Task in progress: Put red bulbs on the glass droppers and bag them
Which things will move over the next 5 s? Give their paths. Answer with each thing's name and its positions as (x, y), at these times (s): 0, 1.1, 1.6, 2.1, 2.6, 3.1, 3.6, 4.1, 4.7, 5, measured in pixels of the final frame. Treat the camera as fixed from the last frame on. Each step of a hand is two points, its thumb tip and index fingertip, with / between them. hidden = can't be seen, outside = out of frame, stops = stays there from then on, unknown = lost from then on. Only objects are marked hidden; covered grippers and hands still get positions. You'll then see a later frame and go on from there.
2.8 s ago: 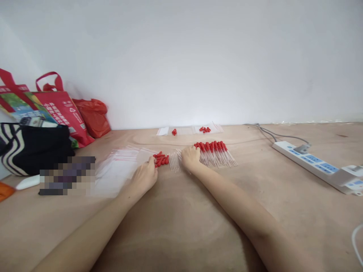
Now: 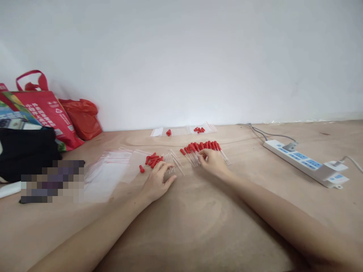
red rubber bulb: (142, 169) hidden (175, 174) (181, 176) (183, 184) (183, 187) (184, 167) (207, 144) hidden hidden
clear glass dropper tube: hidden hidden (194, 170) (192, 176) (192, 183) (191, 185) (195, 170) hidden hidden hidden
left hand: (174, 175)/(174, 167) (147, 166)/(148, 162) (176, 176)/(177, 175) (181, 179)/(186, 177) (185, 184)/(186, 186) (187, 187)/(187, 190) (178, 176)/(179, 166) (158, 164)/(155, 160) (159, 164)/(155, 161) (162, 164)/(159, 161)
right hand: (200, 157)/(198, 157) (177, 166)/(180, 166) (198, 172)/(195, 173) (200, 180)/(192, 179) (198, 183)/(193, 184) (196, 186)/(193, 189) (199, 172)/(197, 175) (207, 149)/(207, 149) (183, 156)/(184, 157) (176, 155)/(180, 156)

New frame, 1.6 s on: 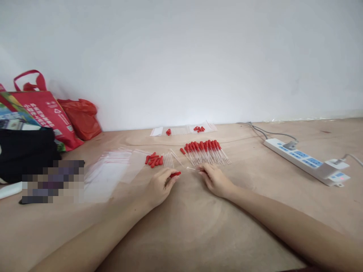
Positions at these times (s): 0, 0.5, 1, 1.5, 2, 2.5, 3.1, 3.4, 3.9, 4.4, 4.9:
red rubber bulb: (175, 174) (181, 175) (183, 183) (183, 186) (184, 166) (207, 143) hidden hidden hidden hidden hidden
clear glass dropper tube: (195, 169) (192, 175) (192, 182) (192, 184) (195, 170) hidden hidden hidden hidden hidden hidden
red rubber bulb: hidden hidden hidden hidden hidden hidden hidden hidden (163, 157) (179, 181) (182, 175)
clear glass dropper tube: hidden hidden hidden hidden hidden hidden hidden hidden (176, 151) (199, 171) (193, 175)
left hand: (176, 176)/(177, 174) (181, 178)/(186, 176) (185, 183)/(186, 186) (187, 187)/(188, 189) (178, 175)/(179, 165) (158, 164)/(155, 159) (159, 163)/(155, 161) (162, 163)/(159, 161) (160, 160)/(161, 160) (182, 183)/(184, 177) (182, 176)/(184, 178)
right hand: (199, 172)/(195, 172) (200, 179)/(193, 178) (199, 182)/(193, 183) (196, 185)/(193, 188) (199, 171)/(197, 174) (207, 148)/(207, 148) (183, 156)/(184, 156) (176, 155)/(180, 156) (178, 152)/(181, 154) (209, 173)/(201, 171) (202, 178)/(199, 180)

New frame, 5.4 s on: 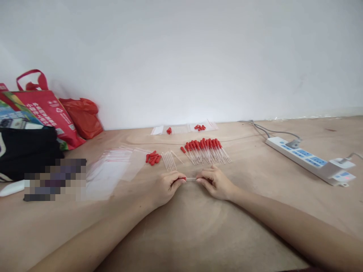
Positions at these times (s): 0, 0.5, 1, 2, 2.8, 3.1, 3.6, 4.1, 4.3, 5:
red rubber bulb: hidden hidden hidden hidden hidden (151, 160) (182, 171) (181, 175) (183, 178) (180, 184)
clear glass dropper tube: (176, 156) (176, 156) (176, 156) (176, 156) (185, 158) (188, 159) (194, 172) (191, 175) (191, 177) (192, 182)
left hand: (184, 179)/(187, 182) (187, 184)/(187, 186) (187, 184)/(188, 185) (159, 162)/(156, 157) (154, 162)/(151, 162) (156, 161)/(156, 161) (179, 174)/(185, 171) (182, 176)/(185, 177) (183, 178)/(186, 182) (186, 184)/(187, 186)
right hand: (199, 181)/(197, 184) (198, 182)/(198, 186) (194, 183)/(194, 187) (197, 147)/(199, 148) (182, 158)/(182, 155) (194, 166)/(189, 162) (200, 175)/(196, 175) (198, 178)/(193, 178) (200, 176)/(194, 178) (196, 182)/(195, 185)

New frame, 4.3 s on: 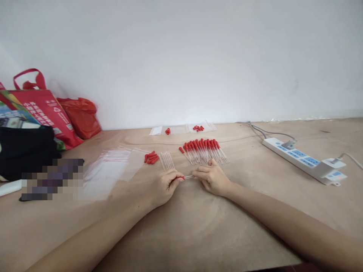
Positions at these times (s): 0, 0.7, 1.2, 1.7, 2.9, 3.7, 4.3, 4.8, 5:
red rubber bulb: (181, 178) (179, 184) (179, 178) (185, 147) hidden hidden hidden hidden hidden
red rubber bulb: hidden hidden hidden hidden (152, 160) (176, 171) (177, 173) (177, 177) (178, 178)
clear glass dropper tube: hidden hidden hidden hidden (167, 158) (188, 171) (187, 174) (188, 175) (188, 176)
left hand: (182, 178)/(184, 181) (184, 184)/(186, 185) (181, 178)/(184, 176) (153, 158)/(151, 155) (156, 160)/(157, 159) (177, 173)/(180, 172) (177, 175)/(181, 176) (179, 178)/(182, 180) (180, 179)/(183, 181)
right hand: (198, 176)/(192, 178) (194, 182)/(193, 185) (193, 182)/(192, 185) (186, 154)/(188, 155) (168, 159)/(172, 160) (194, 174)/(192, 175) (193, 176)/(191, 178) stops

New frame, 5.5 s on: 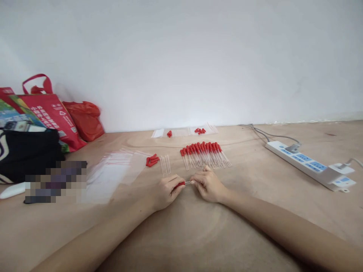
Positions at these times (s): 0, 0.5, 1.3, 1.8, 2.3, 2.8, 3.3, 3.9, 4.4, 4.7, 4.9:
red rubber bulb: (180, 184) (184, 159) (178, 157) hidden hidden hidden hidden hidden hidden hidden hidden
clear glass dropper tube: (190, 182) (193, 166) hidden hidden hidden hidden hidden hidden hidden hidden hidden
red rubber bulb: hidden hidden hidden (149, 162) (162, 163) (175, 174) (177, 178) (179, 182) (179, 185) (177, 179) hidden
clear glass dropper tube: hidden hidden hidden (168, 160) (175, 170) (187, 176) (187, 178) (188, 181) (188, 185) (186, 180) hidden
left hand: (184, 185)/(186, 187) (169, 169)/(170, 162) (154, 163)/(153, 161) (152, 164)/(152, 163) (161, 165)/(164, 161) (178, 176)/(179, 176) (178, 179)/(181, 181) (181, 184)/(182, 186) (182, 186)/(183, 189) (179, 180)/(181, 178) (167, 168)/(165, 161)
right hand: (193, 182)/(191, 187) (195, 168)/(193, 171) (176, 158)/(179, 159) (167, 162)/(171, 164) (179, 173)/(178, 175) (196, 180)/(191, 180) (195, 180)/(188, 179) (195, 181)/(189, 182) (191, 183)/(190, 189) (190, 182)/(190, 185) (200, 165)/(198, 168)

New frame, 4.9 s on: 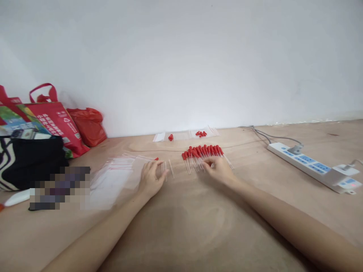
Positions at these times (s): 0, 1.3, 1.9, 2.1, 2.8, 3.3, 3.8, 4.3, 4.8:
red rubber bulb: hidden hidden hidden hidden (155, 164) (177, 176) (177, 175) (179, 182) (180, 186)
clear glass dropper tube: (171, 168) hidden (185, 169) (196, 170) (191, 171) (187, 176) (187, 176) (188, 181) (189, 184)
left hand: (169, 172)/(168, 165) (156, 166)/(156, 165) (155, 163)/(156, 163) (157, 163)/(159, 162) (156, 163)/(157, 165) (177, 177)/(182, 174) (177, 177)/(182, 177) (180, 184)/(183, 185) (183, 187)/(184, 190)
right hand: (202, 168)/(201, 171) (171, 170)/(173, 164) (191, 178)/(187, 169) (201, 178)/(197, 172) (198, 178)/(193, 175) (196, 180)/(190, 180) (196, 180)/(190, 180) (200, 182)/(191, 182) (194, 185)/(193, 190)

